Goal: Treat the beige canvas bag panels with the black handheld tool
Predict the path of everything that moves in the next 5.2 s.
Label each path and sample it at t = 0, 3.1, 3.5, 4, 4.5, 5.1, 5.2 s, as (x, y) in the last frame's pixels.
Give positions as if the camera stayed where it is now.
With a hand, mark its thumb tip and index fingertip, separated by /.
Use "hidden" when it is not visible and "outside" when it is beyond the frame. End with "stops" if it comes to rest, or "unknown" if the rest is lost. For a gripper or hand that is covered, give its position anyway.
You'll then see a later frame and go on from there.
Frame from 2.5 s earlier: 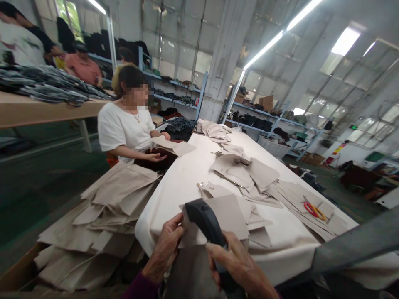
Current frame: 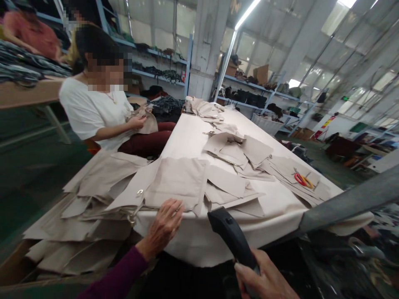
black handheld tool: (234, 237) hidden hidden hidden (245, 220) (249, 203) (250, 208)
beige zippered canvas bag panel: (168, 184) (182, 141) stops
left hand: (179, 215)/(188, 207) (205, 163)/(200, 165) (205, 169)/(200, 170) (205, 175)/(200, 177) (209, 182)/(202, 182) (209, 185)/(203, 187) (209, 185)/(204, 187)

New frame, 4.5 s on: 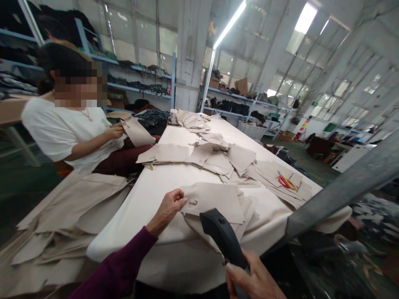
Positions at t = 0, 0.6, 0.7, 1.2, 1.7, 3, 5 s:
black handheld tool: (224, 238) (225, 220) (226, 225) (231, 221) (224, 247) (213, 227) (230, 235)
beige zippered canvas bag panel: (213, 206) (206, 208) (205, 209) (208, 209) (204, 206) (207, 226) hidden
left hand: (189, 199)/(183, 200) (188, 203)/(183, 205) (188, 203)/(184, 205) (186, 202)/(180, 206) (176, 214)/(177, 198) (184, 208)/(180, 221) unknown
right hand: (225, 260)/(223, 260) (222, 240)/(224, 252) (223, 244)/(225, 254) (229, 241)/(228, 249) (221, 271)/(222, 279) (208, 239)/(210, 253) (227, 255)/(229, 265)

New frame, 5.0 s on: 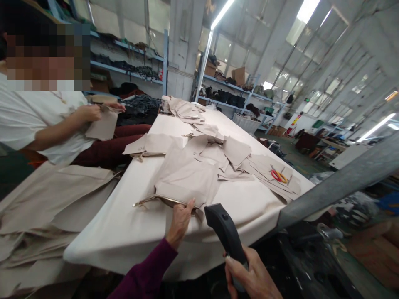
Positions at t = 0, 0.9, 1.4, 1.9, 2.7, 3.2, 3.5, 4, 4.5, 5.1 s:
black handheld tool: (227, 233) (225, 224) (230, 227) (247, 228) (237, 236) (237, 232) (239, 236) (241, 244) (250, 244) (220, 207)
beige zippered canvas bag panel: hidden (188, 183) (188, 183) (180, 179) (181, 178) (182, 177) (180, 176) (181, 176) (185, 174) (185, 216)
right hand: (224, 255)/(226, 263) (222, 231)/(224, 247) (229, 236)/(230, 250) (243, 238)/(245, 254) (234, 250)/(235, 265) (235, 248)/(236, 263) (237, 252)/(238, 266) (236, 260)/(237, 272) (250, 269)/(251, 287) (215, 220)/(216, 232)

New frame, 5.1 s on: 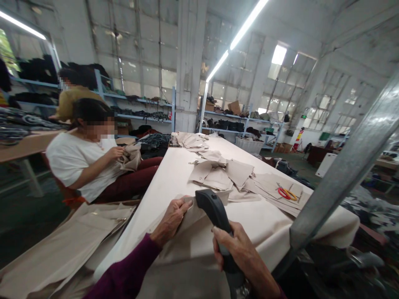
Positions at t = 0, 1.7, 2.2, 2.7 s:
beige zippered canvas bag panel: (192, 228) (188, 216) (194, 218) (198, 225)
left hand: (196, 202)/(196, 211) (157, 211)/(160, 215) (179, 196)/(175, 199) (188, 203)/(183, 208)

